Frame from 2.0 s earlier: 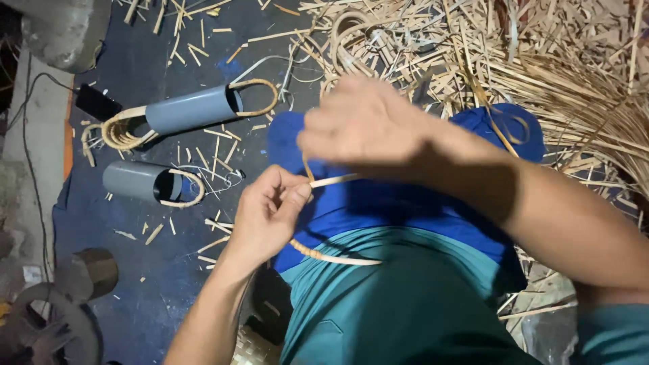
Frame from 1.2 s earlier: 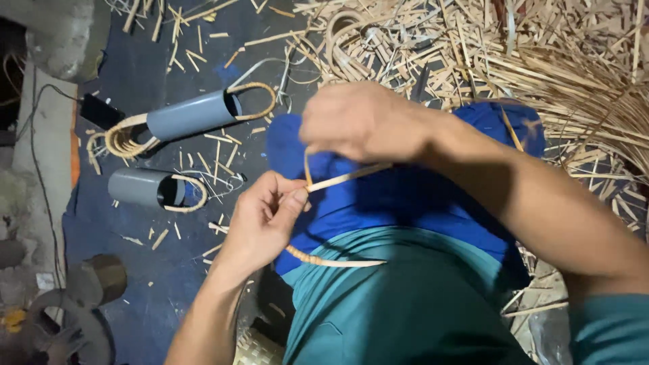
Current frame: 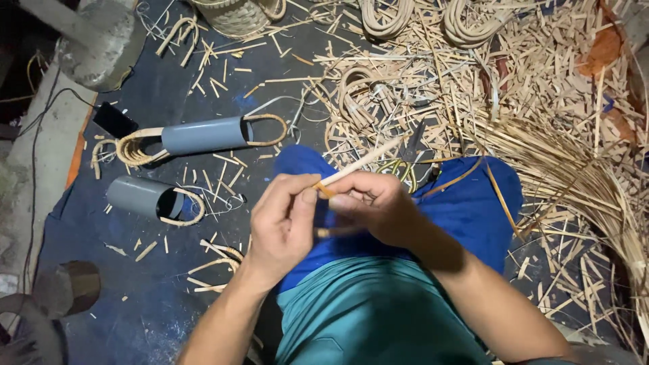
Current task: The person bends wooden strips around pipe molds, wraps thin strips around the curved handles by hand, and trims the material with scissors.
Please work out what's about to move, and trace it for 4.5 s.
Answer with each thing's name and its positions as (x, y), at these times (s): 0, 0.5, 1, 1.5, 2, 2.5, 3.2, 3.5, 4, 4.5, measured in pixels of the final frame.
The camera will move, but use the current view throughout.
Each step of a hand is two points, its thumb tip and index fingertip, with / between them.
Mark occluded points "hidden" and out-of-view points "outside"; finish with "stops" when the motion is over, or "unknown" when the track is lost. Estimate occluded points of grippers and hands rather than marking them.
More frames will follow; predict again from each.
U-shaped rattan handle: (304, 208) (293, 247) (298, 223) (303, 213) (283, 207) (300, 225) (303, 219) (333, 229) (380, 235) (385, 240)
thin rattan wrapping strip: (333, 195) (329, 193) (323, 158) (328, 159) (313, 153) (340, 176) (326, 174) (366, 188) (424, 212) (416, 224)
yellow-handled scissors: (408, 162) (408, 162) (408, 162) (431, 171) (463, 238) (420, 220) (429, 198) (396, 180) stops
left hand: (310, 193)/(313, 180) (316, 209)/(327, 205) (307, 195)/(315, 188) (315, 185)/(324, 178) (296, 178)/(306, 173) (318, 204)/(328, 202) (313, 193)/(324, 188) (349, 207)/(358, 209) (400, 216)/(408, 215) (403, 217)/(414, 220)
right hand: (338, 201)/(327, 199) (337, 181)/(331, 171) (388, 203)/(390, 200) (415, 184)/(438, 185) (471, 257)/(471, 254) (422, 252)/(440, 251) (425, 195)/(431, 183) (381, 198)/(390, 187) (438, 194)/(438, 190) (421, 241)/(427, 218)

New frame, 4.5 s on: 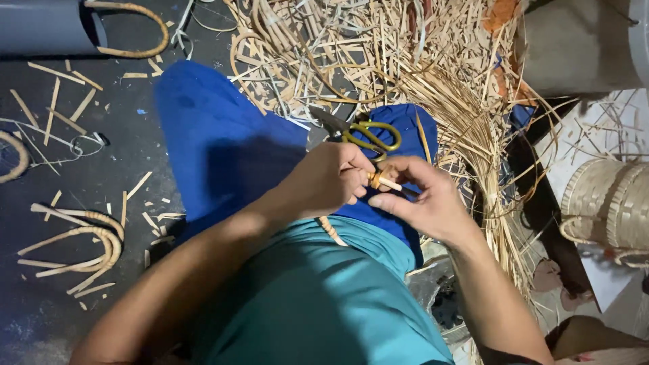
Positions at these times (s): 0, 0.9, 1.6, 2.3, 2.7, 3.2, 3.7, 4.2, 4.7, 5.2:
U-shaped rattan handle: (340, 198) (343, 196) (344, 198) (339, 196) (343, 195) (348, 201) (344, 200) (340, 198) (330, 172) (424, 146)
thin rattan wrapping strip: (376, 179) (374, 186) (375, 187) (370, 183) (370, 182) (364, 183) (365, 184) (358, 182) (354, 153) (432, 134)
left hand: (366, 173)/(372, 174) (360, 177)/(367, 181) (360, 186)/(368, 184) (359, 183)/(365, 182) (367, 189)/(360, 188) (365, 188)/(359, 182) (358, 189)/(361, 184) (348, 180)/(351, 179) (346, 158)/(343, 154) (430, 150)/(429, 133)
right hand: (382, 196)/(386, 172) (395, 179)/(385, 182) (394, 184)/(394, 184) (376, 195)/(374, 176) (376, 193)/(377, 178) (376, 184)/(376, 185) (366, 189)/(370, 182) (358, 194)/(365, 188) (368, 198)/(373, 180) (424, 174)/(416, 149)

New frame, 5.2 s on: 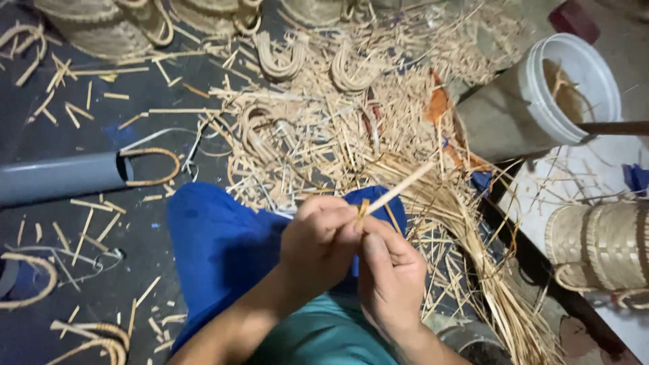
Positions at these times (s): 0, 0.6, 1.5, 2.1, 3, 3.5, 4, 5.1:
U-shaped rattan handle: (360, 218) (341, 230) (277, 301) (279, 304) (296, 293) (278, 300) (278, 309) (278, 308)
left hand: (358, 221)/(351, 210) (338, 245)/(337, 241) (238, 349)/(267, 333) (244, 361)/(264, 347) (261, 343)/(273, 320) (267, 318)/(276, 293) (267, 314)/(272, 287) (272, 312)/(272, 281)
right hand: (372, 238)/(362, 220) (346, 225)/(338, 236) (272, 347)/(277, 340) (280, 345)/(291, 342) (308, 360)/(319, 358) (277, 340)/(288, 346) (295, 335)/(313, 338) (294, 333)/(308, 338)

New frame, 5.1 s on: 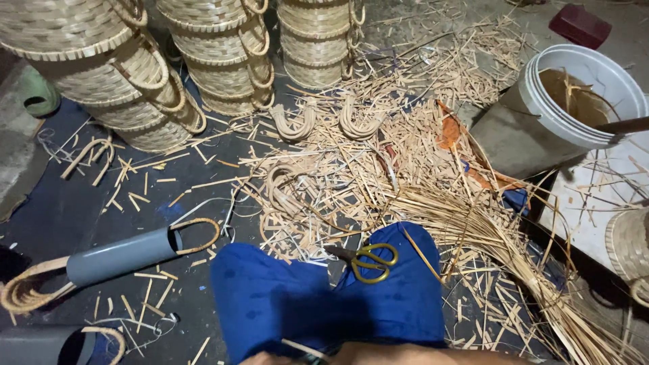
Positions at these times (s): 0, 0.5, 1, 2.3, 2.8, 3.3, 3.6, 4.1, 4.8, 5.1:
U-shaped rattan handle: (314, 353) (317, 357) (298, 290) (270, 279) (293, 295) (280, 326) (278, 318) (176, 253) (207, 221) (195, 228)
yellow-handled scissors: (363, 260) (363, 260) (363, 260) (363, 260) (363, 260) (363, 260) (363, 260) (354, 250) (324, 276) (356, 284)
left hand: (309, 358)/(307, 325) (313, 328)/(298, 297) (334, 297)/(327, 283) (263, 264)/(267, 254) (266, 282)/(272, 279) (254, 295)/(262, 311) (254, 282)/(261, 295) (149, 305)/(148, 292) (178, 267)/(167, 259) (169, 273)/(156, 267)
right hand: outside (331, 359)/outside (340, 260)/(325, 251) (281, 279)/(286, 272) (277, 306)/(273, 298) (274, 338)/(281, 337) (280, 320)/(289, 310) (363, 263)/(376, 251) (346, 291)/(334, 281) (374, 323)/(381, 272)

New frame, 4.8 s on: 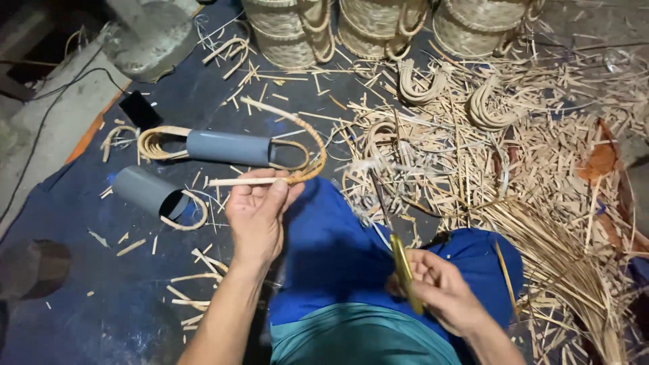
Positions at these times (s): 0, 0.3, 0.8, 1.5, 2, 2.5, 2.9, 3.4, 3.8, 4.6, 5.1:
U-shaped rattan handle: (316, 152) (304, 154) (316, 151) (329, 150) (359, 165) (369, 176) (359, 164) (363, 167) (346, 165) (354, 227) (353, 230)
yellow-handled scissors: (398, 253) (423, 276) (428, 295) (439, 316) (410, 249) (393, 258) (406, 238) (392, 242) (396, 246) (438, 239) (438, 239)
left hand: (279, 182)/(272, 171) (270, 184)/(261, 173) (281, 181)/(271, 169) (289, 178)/(280, 165) (318, 200)/(311, 182) (327, 208)/(324, 193) (322, 202)/(314, 186) (326, 207)/(317, 192) (313, 205)/(306, 190) (342, 233)/(342, 224) (317, 205)/(327, 190)
right hand: (412, 278)/(401, 262) (423, 321)/(452, 279) (449, 354)/(440, 304) (467, 354)/(470, 318) (403, 293)/(431, 247) (382, 297)/(413, 249) (403, 276)/(438, 239) (395, 277)/(420, 238) (385, 270)/(416, 254) (343, 241)/(367, 171) (347, 257)/(344, 201)

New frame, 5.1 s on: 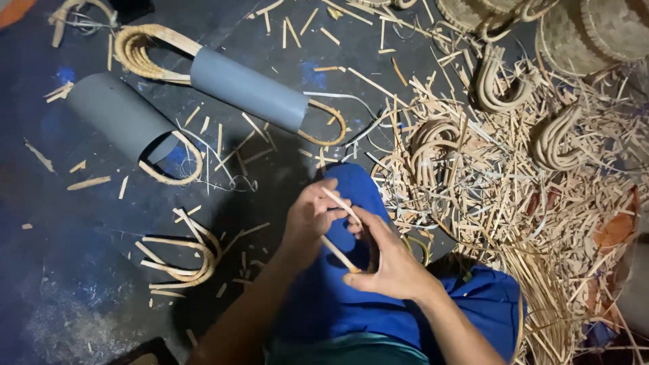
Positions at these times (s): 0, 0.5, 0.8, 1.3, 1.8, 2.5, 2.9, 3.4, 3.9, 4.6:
U-shaped rattan handle: (360, 248) (355, 223) (344, 207) (346, 198) (353, 166) (335, 139) (329, 132) (322, 134) (338, 130) (338, 130)
left hand: (325, 210)/(330, 182) (319, 190)/(323, 182) (317, 181)/(319, 182) (311, 164)/(320, 189) (296, 162)/(310, 172) (378, 213)/(356, 192) (379, 211)/(356, 189) (276, 134)/(280, 95) (283, 142)/(287, 90) (349, 249)/(332, 214)
right hand: (348, 281)/(355, 209) (349, 244)/(359, 199) (356, 222)/(355, 198) (350, 221)/(355, 180) (355, 192)/(357, 135) (343, 168)/(345, 116) (338, 164)/(341, 111) (329, 163)/(331, 112) (378, 179)/(393, 146) (517, 312)/(543, 316)

